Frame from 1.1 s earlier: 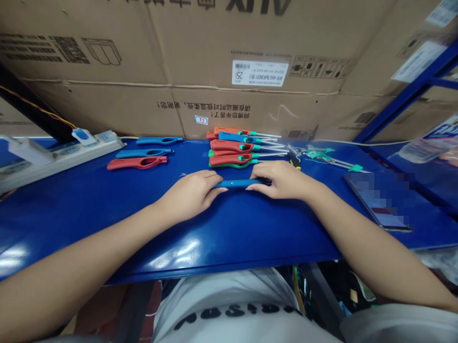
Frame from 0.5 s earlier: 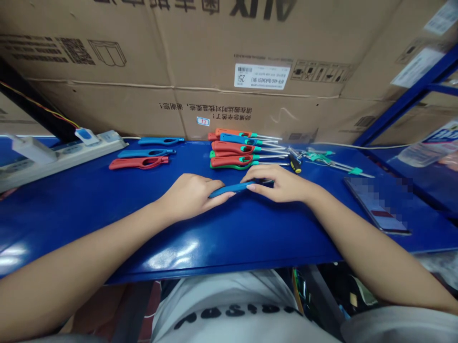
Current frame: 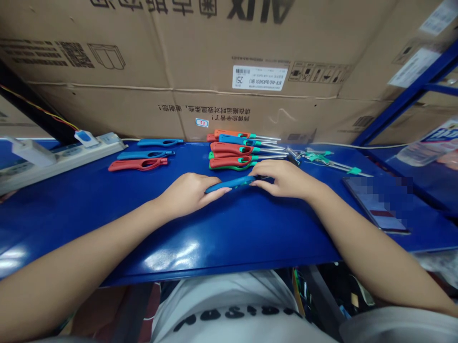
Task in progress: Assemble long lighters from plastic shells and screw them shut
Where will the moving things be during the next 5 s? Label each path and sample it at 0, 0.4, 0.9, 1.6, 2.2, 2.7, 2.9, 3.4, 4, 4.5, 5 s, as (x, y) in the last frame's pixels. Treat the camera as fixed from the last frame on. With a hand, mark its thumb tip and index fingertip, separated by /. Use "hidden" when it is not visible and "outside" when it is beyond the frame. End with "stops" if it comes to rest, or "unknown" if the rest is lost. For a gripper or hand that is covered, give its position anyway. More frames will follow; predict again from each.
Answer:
blue long lighter: (233, 184) (232, 195) (230, 185) (232, 185) (231, 190) (240, 195) (243, 196) (250, 197) (245, 211) (240, 213) (251, 207)
black and yellow screwdriver: (294, 160) (294, 160) (294, 160) (294, 160) (294, 160) (294, 160) (294, 161) (312, 137) (198, 178) (184, 179) (204, 148)
small screw: hidden hidden hidden hidden hidden hidden hidden hidden (176, 178) (173, 178) (176, 156)
left hand: (228, 192)/(219, 193) (228, 199)/(224, 197) (222, 190)/(218, 189) (221, 191)/(226, 181) (225, 195)/(227, 193) (228, 201)/(229, 185) (221, 202)/(218, 188) (223, 205)/(227, 198) (239, 228)/(234, 215) (240, 229)/(233, 215) (239, 225)/(235, 212)
right hand: (252, 184)/(248, 182) (242, 197)/(243, 193) (257, 183)/(256, 183) (249, 187)/(252, 187) (245, 190)/(248, 191) (255, 191)/(265, 187) (285, 159)/(292, 158) (303, 140)/(303, 138) (220, 185)/(213, 174) (212, 185)/(203, 174) (233, 148)/(227, 144)

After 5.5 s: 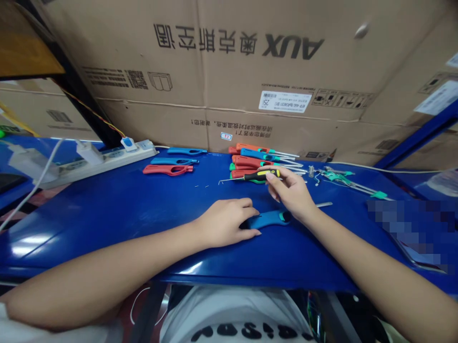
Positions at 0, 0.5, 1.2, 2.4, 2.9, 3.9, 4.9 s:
black and yellow screwdriver: (259, 175) (296, 167) (301, 169) (310, 188) (297, 178) (289, 189) (301, 189)
small screw: (220, 183) (254, 196) (257, 202) (268, 223) (265, 214) hidden hidden
left hand: (259, 234)/(259, 217) (258, 217)/(253, 196) (260, 205)/(258, 204) (266, 229)/(265, 232) (261, 231)/(263, 208) (263, 230)/(262, 220) (268, 235)/(263, 223)
right hand: (266, 173)/(261, 172) (311, 145)/(298, 162) (320, 144)/(299, 164) (280, 202)/(294, 169) (275, 192)/(286, 156) (265, 205)/(270, 168) (277, 198)/(272, 177)

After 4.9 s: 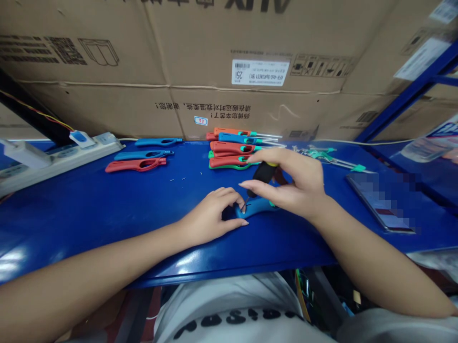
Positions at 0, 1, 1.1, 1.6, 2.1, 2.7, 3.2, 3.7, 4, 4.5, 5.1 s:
black and yellow screwdriver: (263, 175) (250, 174) (263, 177) (252, 169) (260, 173) (250, 167) (252, 172) (258, 171) (265, 172) (254, 173) (264, 176)
right hand: (248, 186)/(241, 162) (248, 179)/(235, 155) (246, 183)/(239, 160) (258, 168)/(240, 143) (251, 182)/(241, 153) (260, 165)/(241, 142) (252, 173)/(241, 153) (255, 164)/(244, 147) (253, 177)/(243, 156) (252, 177)/(236, 151) (249, 181)/(241, 161)

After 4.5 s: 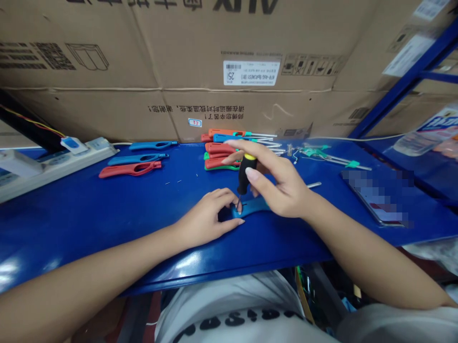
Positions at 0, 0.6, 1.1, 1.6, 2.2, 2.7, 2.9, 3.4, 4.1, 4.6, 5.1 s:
blue long lighter: (255, 205) (255, 206) (256, 205) (255, 205) (256, 206) (256, 205) (254, 205) (256, 206) (256, 207) (256, 210) (255, 192)
black and yellow screwdriver: (246, 173) (257, 176) (242, 173) (247, 171) (244, 172) (247, 174) (250, 184) (244, 175) (248, 182) (261, 176) (320, 122)
left hand: (244, 222)/(240, 214) (243, 221)/(240, 214) (244, 222)/(240, 215) (243, 222)/(240, 215) (244, 221)/(241, 215) (244, 222)/(241, 215) (244, 221)/(240, 214) (243, 222)/(240, 215) (243, 220)/(240, 214) (237, 220)/(240, 207) (228, 191)/(235, 185)
right hand: (245, 178)/(228, 152) (242, 182)/(234, 163) (250, 175)/(227, 146) (239, 176)/(234, 148) (250, 171)/(227, 151) (250, 169)/(232, 151) (248, 177)/(233, 163) (250, 169)/(228, 157) (246, 180)/(226, 162) (237, 181)/(244, 172) (313, 118)/(310, 119)

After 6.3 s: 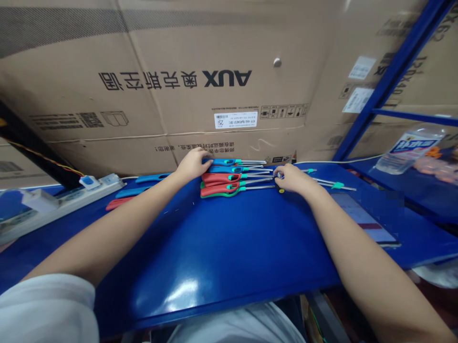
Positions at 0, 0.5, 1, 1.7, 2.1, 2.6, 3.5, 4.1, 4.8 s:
blue plastic shell half: (150, 177) (164, 175) (175, 164) (239, 225) (229, 220) (231, 207) (227, 213) stops
blue plastic shell half: hidden (165, 177) (175, 166) (239, 228) (230, 224) (232, 216) (241, 233) (228, 228) (217, 228)
small igniter with white wires: hidden hidden hidden hidden hidden hidden (296, 170) (294, 160) (217, 200)
left hand: (212, 161)/(212, 158) (173, 177)/(166, 176) (177, 168)/(178, 171) (233, 235)/(241, 222) (218, 227)/(221, 211) (218, 225)/(219, 209) (229, 243)/(230, 232) (211, 235)/(214, 229) (216, 215)/(210, 186)
right hand: (277, 179)/(273, 175) (265, 171)/(263, 173) (257, 172)/(254, 173) (254, 239)/(251, 230) (256, 227)/(255, 225) (253, 203)/(256, 203) (296, 174)/(293, 171) (300, 157)/(296, 154) (232, 199)/(225, 197)

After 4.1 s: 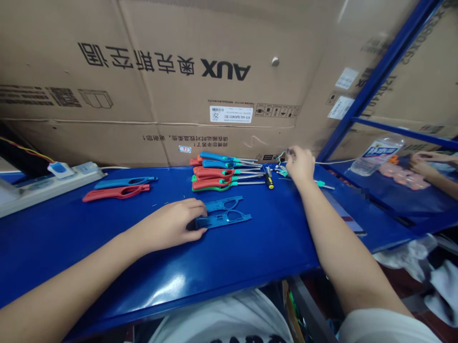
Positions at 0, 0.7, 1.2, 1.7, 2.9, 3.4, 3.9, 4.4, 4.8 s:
small igniter with white wires: (283, 158) (211, 193) (211, 200) (212, 206) (211, 213) (212, 208) (225, 220) (230, 221) (231, 220)
left hand: (203, 228)/(207, 222) (210, 208)/(204, 179) (212, 208)/(214, 195) (212, 210)/(215, 204) (217, 214)/(215, 218) (215, 217)/(214, 195) (215, 214)/(218, 213) (217, 219)/(225, 217) (216, 218)/(225, 216)
right hand: (289, 156)/(286, 153) (226, 192)/(220, 190) (226, 204)/(220, 202) (223, 210)/(217, 207) (226, 212)/(211, 209) (232, 207)/(224, 206) (243, 218)/(237, 220) (248, 220)/(250, 221) (249, 219)/(249, 220)

